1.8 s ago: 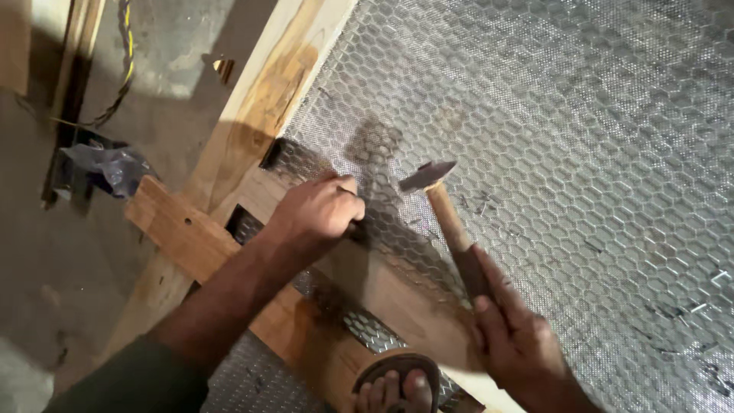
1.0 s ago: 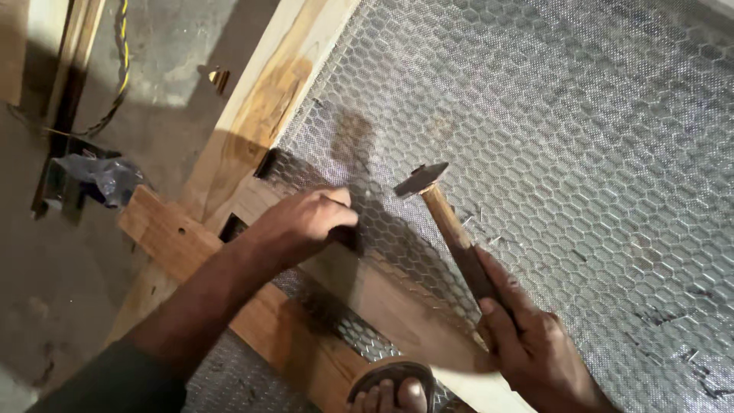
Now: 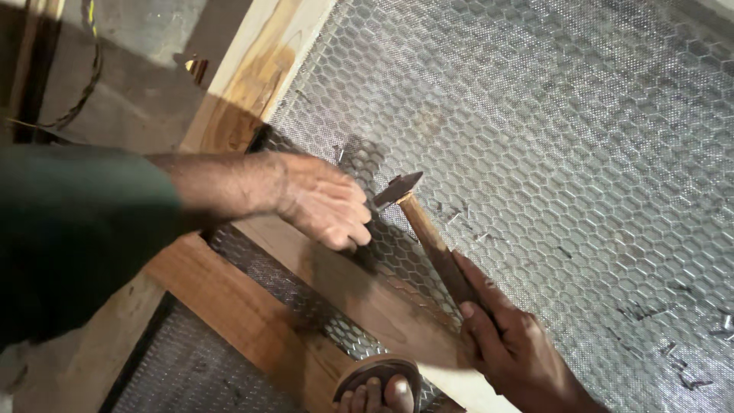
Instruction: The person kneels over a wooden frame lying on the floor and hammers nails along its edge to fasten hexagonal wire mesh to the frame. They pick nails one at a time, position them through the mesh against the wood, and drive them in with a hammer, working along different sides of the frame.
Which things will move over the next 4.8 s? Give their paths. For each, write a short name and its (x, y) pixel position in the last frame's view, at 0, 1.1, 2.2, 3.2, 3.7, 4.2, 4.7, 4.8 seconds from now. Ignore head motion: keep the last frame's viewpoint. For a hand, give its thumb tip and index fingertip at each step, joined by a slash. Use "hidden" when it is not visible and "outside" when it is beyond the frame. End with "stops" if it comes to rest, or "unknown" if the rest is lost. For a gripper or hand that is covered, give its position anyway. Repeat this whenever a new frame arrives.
wooden-handled hammer: (431, 239) (408, 253) (443, 221) (437, 239) (427, 256) (406, 258) (442, 305) (447, 306)
small dark metal punch: hidden (338, 232) (327, 216) (330, 161) (282, 115) (288, 216) (356, 258) (359, 257)
left hand: (354, 253)/(373, 244) (344, 235)/(333, 227) (322, 221)/(332, 204) (341, 157)/(334, 152) (297, 116)/(293, 103) (310, 218)/(311, 214) (365, 264)/(367, 259) (369, 260)/(373, 255)
right hand: (462, 309)/(464, 255) (449, 309)/(437, 268) (468, 292)/(471, 245) (478, 310)/(471, 267) (480, 331)/(469, 282) (454, 328)/(445, 279) (501, 368)/(483, 322) (506, 366)/(483, 319)

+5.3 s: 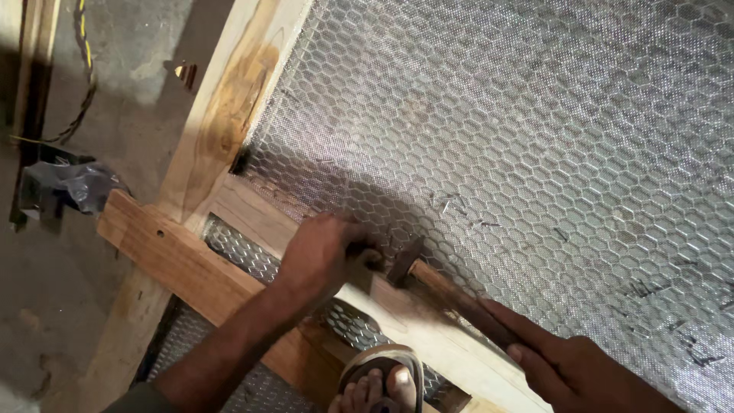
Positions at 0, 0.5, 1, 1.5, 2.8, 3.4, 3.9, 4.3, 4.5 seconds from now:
wooden-handled hammer: (447, 295) (452, 295) (446, 272) (472, 258) (448, 286) (437, 282) (435, 283) (436, 277) (432, 268)
small dark metal punch: (360, 249) (369, 253) (367, 244) (383, 237) (361, 248) (362, 245) stops
left hand: (376, 254)/(376, 249) (370, 261)/(374, 259) (372, 257)/(371, 251) (376, 263)/(376, 268) (366, 248)/(368, 253) (370, 252)/(374, 249) (372, 257)/(368, 250) (362, 250)/(362, 250) (363, 242)/(356, 247)
right hand: (514, 356)/(495, 313) (503, 361)/(487, 309) (500, 341)/(485, 294) (521, 341)/(511, 293) (507, 355)/(492, 313) (493, 353)/(478, 305) (485, 345)/(465, 294) (496, 336)/(478, 294) (488, 332)/(471, 292)

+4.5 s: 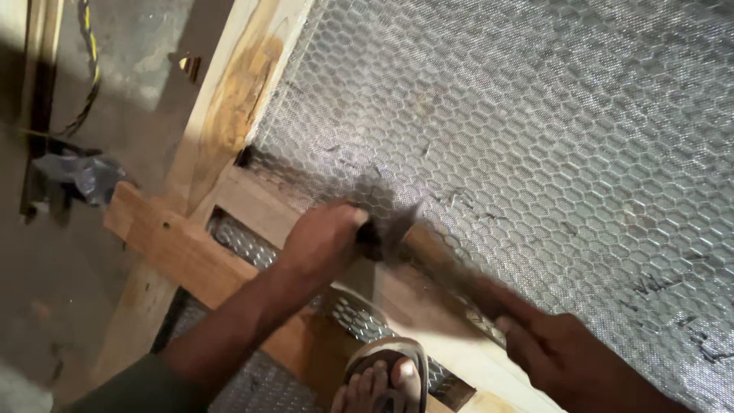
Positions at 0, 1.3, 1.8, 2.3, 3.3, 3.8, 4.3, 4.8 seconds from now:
wooden-handled hammer: (438, 262) (452, 260) (481, 240) (430, 276) (512, 331) (499, 326) (492, 323) (490, 322)
small dark metal punch: (367, 234) (365, 233) (355, 232) (357, 214) (402, 278) (395, 270) (401, 267) (389, 258)
left hand: (369, 236)/(362, 241) (370, 238)/(365, 239) (360, 240)/(357, 231) (368, 213)/(371, 194) (426, 283)/(423, 270) (402, 275)/(410, 264) (402, 271)/(409, 258) (402, 253)/(402, 264)
right hand: (494, 326)/(477, 286) (502, 326)/(491, 279) (495, 336)/(484, 288) (484, 334)/(466, 294) (588, 398)/(559, 348) (575, 399)/(543, 348) (564, 398)/(532, 343) (557, 393)/(530, 341)

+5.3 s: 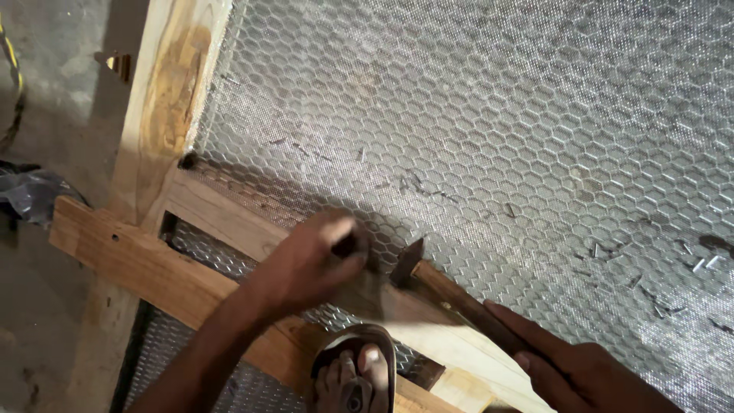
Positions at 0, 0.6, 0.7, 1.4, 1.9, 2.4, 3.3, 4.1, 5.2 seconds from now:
wooden-handled hammer: (454, 297) (447, 295) (449, 295) (446, 297) (447, 295) (448, 290) (444, 279) (473, 244) (436, 292)
small dark metal punch: (345, 243) (318, 154) (346, 152) (347, 215) (363, 247) (358, 257) (363, 249) stops
small steel nail: (360, 155) (360, 155) (361, 162) (364, 209) hidden hidden hidden hidden hidden
left hand: (368, 262)/(366, 268) (316, 183)/(328, 158) (342, 168)/(363, 145) (366, 221)/(354, 210) (357, 231)/(379, 246) (371, 260)/(374, 251) (351, 233)/(359, 236) (348, 240)/(358, 231) (358, 246)/(352, 241)
right hand: (523, 362)/(499, 314) (507, 353)/(485, 307) (515, 357)/(490, 311) (508, 360)/(489, 315) (507, 361)/(491, 313) (507, 357)/(492, 308) (502, 341)/(483, 295) (523, 333)/(519, 277) (504, 367)/(487, 307)

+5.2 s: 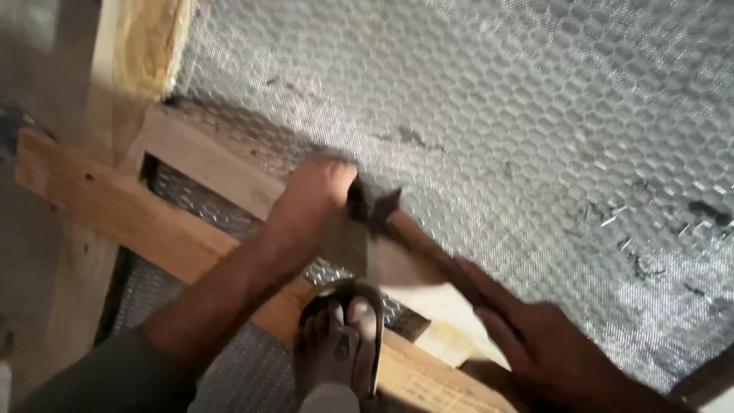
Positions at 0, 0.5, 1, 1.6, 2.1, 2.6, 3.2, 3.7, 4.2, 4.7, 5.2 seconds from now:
wooden-handled hammer: (427, 250) (464, 209) (456, 223) (464, 253) (471, 278) (471, 272) (470, 263) (468, 272) (468, 256) (467, 258) (468, 264)
small dark metal punch: (357, 198) (354, 199) (341, 131) (350, 173) (399, 244) (401, 234) (397, 229) (399, 233) (402, 221) stops
left hand: (351, 199)/(345, 194) (351, 182)/(346, 184) (383, 164)/(375, 131) (375, 173)/(367, 139) (412, 241)/(416, 234) (396, 237)/(410, 228) (392, 231)/(400, 226) (387, 232)/(403, 225) (385, 228)/(395, 218) (381, 218)/(390, 207) (388, 211)/(395, 200)
right hand: (488, 322)/(475, 266) (503, 296)/(490, 242) (502, 294)/(495, 240) (516, 319)/(503, 272) (537, 350)/(514, 300) (536, 348)/(516, 297) (534, 344)/(518, 291) (528, 347)/(515, 296) (529, 336)/(519, 289) (534, 328)/(522, 287) (524, 329)/(503, 277)

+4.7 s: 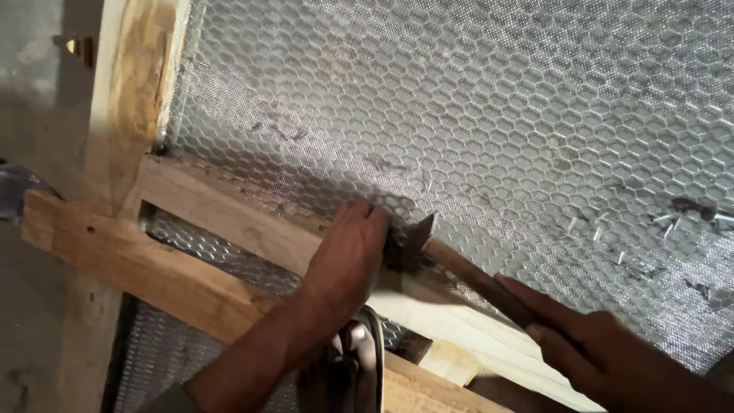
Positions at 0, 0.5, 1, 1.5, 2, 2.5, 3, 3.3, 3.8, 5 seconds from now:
wooden-handled hammer: (464, 272) (463, 278) (494, 241) (507, 238) (471, 282) (510, 249) (457, 292) (461, 289) (563, 354) (518, 352)
small dark metal punch: (391, 243) (389, 244) (385, 240) (385, 239) (386, 244) (385, 234) (351, 195) (355, 171) hidden hidden
left hand: (372, 241)/(380, 230) (378, 233)/(384, 222) (375, 228)/(384, 219) (370, 231)/(382, 220) (373, 220)/(372, 217) (373, 233)/(377, 233) (375, 205)/(366, 197) (380, 168)/(385, 144) (411, 222)/(425, 214) (446, 283)/(448, 273)
right hand: (538, 338)/(523, 297) (524, 341)/(500, 289) (545, 322)/(538, 272) (543, 314)/(535, 264) (533, 341)/(516, 283) (551, 331)/(543, 289) (517, 355)/(496, 307) (534, 357)/(513, 316) (594, 410)/(576, 364) outside/(546, 364)

